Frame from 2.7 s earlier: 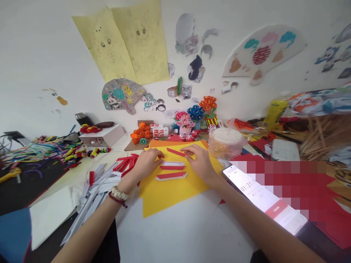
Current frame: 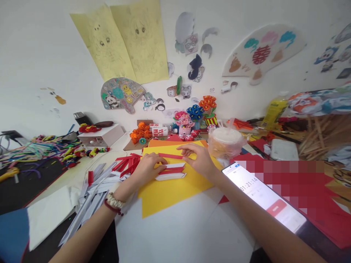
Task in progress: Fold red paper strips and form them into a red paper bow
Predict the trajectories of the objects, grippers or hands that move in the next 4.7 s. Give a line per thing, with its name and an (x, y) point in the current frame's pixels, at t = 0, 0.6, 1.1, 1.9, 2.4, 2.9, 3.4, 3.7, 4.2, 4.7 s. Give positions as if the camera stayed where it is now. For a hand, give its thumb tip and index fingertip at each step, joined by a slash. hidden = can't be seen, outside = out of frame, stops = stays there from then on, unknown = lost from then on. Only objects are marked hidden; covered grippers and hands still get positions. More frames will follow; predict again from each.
folded red paper strip: (171, 156) (172, 161) (173, 164) stops
left hand: (166, 166)/(167, 167) (164, 160)/(163, 154) (163, 163)/(166, 164) (169, 172)/(167, 173) (167, 170)/(166, 172) (163, 165)/(160, 169) (163, 174)/(163, 177) (168, 177)/(164, 177) (170, 178)/(171, 177) (168, 177)/(169, 173)
right hand: (185, 157)/(177, 150) (185, 159)/(177, 153) (186, 163)/(176, 158) (181, 167)/(175, 164) (181, 167)/(175, 165) (180, 168)/(175, 165) (180, 168)/(175, 165) (180, 168)/(175, 165) (181, 168)/(175, 166) (179, 166)/(175, 164)

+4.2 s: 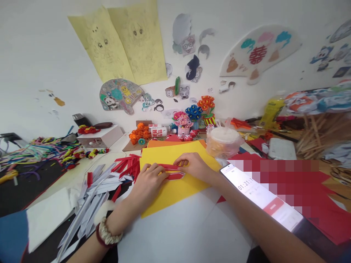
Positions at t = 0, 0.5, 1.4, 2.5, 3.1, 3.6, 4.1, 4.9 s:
folded red paper strip: (170, 167) (170, 165) (161, 166) (158, 156) (160, 154) stops
left hand: (168, 178)/(170, 178) (167, 177)/(168, 173) (104, 179)/(109, 179) (112, 196)/(109, 203) (116, 173)/(119, 176) (88, 174)/(94, 177) (159, 174)/(159, 184) (119, 190)/(114, 200)
right hand: (179, 168)/(174, 166) (178, 166)/(173, 164) (179, 165)/(174, 165) (181, 161)/(175, 162) (181, 158)/(175, 157) (181, 157)/(175, 157) (175, 158)/(166, 161) (170, 166)/(172, 170)

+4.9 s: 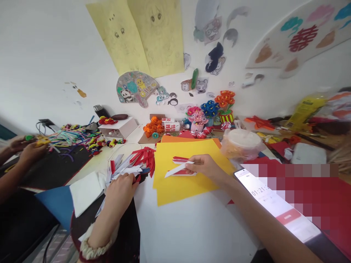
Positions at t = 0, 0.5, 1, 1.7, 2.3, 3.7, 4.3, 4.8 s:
folded red paper strip: (138, 179) (167, 169) (180, 166) (174, 167) (173, 167) (173, 172) hidden hidden
folded white paper strip: hidden hidden hidden hidden hidden (162, 163) (184, 166) (184, 170)
left hand: (138, 179)/(133, 186) (168, 170)/(167, 171) (173, 171)/(178, 164) (137, 164)/(139, 163) (135, 170)/(135, 169) (157, 165)/(159, 164) (180, 171)/(183, 161) (184, 176)/(184, 162)
right hand: (185, 165)/(186, 167) (184, 165)/(185, 173) (188, 159)/(178, 171) (185, 162)/(182, 172) (185, 162)/(182, 173) (183, 166)/(181, 176) (185, 166)/(183, 176) (184, 166)/(180, 176)

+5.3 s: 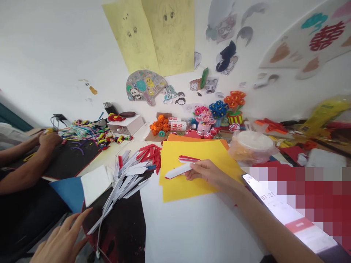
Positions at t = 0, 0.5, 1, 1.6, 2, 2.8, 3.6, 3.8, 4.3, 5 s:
bundle of red and white paper strips: hidden hidden hidden hidden hidden (184, 161) (187, 159) (189, 159) (189, 161) (187, 175)
left hand: (88, 231)/(93, 214) (106, 216)/(107, 211) (120, 191)/(119, 185) (149, 155)/(150, 155) (153, 152)/(150, 154) (176, 163)/(179, 160) (184, 164)/(184, 169) (189, 164)/(188, 176) (191, 168)/(188, 179) (188, 173)/(186, 188)
right hand: (191, 164)/(185, 174) (190, 167)/(185, 176) (191, 164)/(186, 174) (191, 166)/(185, 175) (192, 165)/(185, 174) (193, 164)/(186, 173) (196, 163)/(186, 169) (191, 164)/(189, 164) (189, 165)/(189, 170) (187, 167)/(188, 174)

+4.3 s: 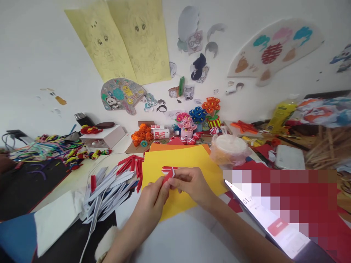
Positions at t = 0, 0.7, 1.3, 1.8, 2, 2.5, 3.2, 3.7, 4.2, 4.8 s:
bundle of red and white paper strips: (169, 176) (167, 194) (170, 196) (171, 201) (170, 202) (167, 187) (169, 185) (170, 180) (169, 182) (167, 186)
left hand: (171, 184)/(170, 197) (169, 191)/(167, 209) (175, 209)/(171, 177) (174, 208)/(180, 178) (172, 207)/(179, 177) (167, 196)/(165, 170) (168, 195)/(166, 185) (163, 196)/(165, 187) (163, 198)/(165, 195) (168, 193)/(165, 205)
right hand: (168, 182)/(170, 187) (166, 186)/(169, 192) (166, 185)/(171, 195) (168, 188)/(169, 193) (167, 188)/(168, 191) (167, 182)/(171, 192) (170, 174)/(172, 182) (167, 177)/(169, 188) (165, 180)/(168, 193) (165, 183)/(169, 194)

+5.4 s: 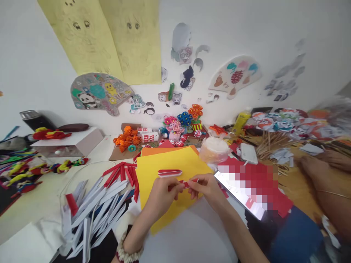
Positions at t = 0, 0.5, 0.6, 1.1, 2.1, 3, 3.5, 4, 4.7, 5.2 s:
red and white folded paper strip stack: (180, 184) (180, 184) (180, 184) (183, 178) (184, 179) (184, 174) (187, 177) (187, 173) (188, 177) (186, 178)
bundle of red and white paper strips: (186, 184) (188, 185) (195, 178) (204, 174) (200, 176) (205, 181) (193, 188) (198, 184) stops
left hand: (183, 185)/(182, 197) (180, 186)/(182, 193) (174, 180)/(175, 183) (175, 182)/(175, 183) (175, 185)/(174, 186) (175, 181)/(176, 184) (185, 180)/(181, 186) (182, 181)/(179, 185) (180, 185)/(176, 190) (177, 185)/(176, 188)
right hand: (187, 182)/(187, 191) (194, 179)/(194, 184) (205, 173)/(205, 178) (212, 169)/(213, 177) (210, 170)/(208, 175) (208, 168)/(204, 171) (191, 177)/(187, 180) (197, 173)/(194, 176) (202, 170)/(198, 172) (202, 170)/(198, 172)

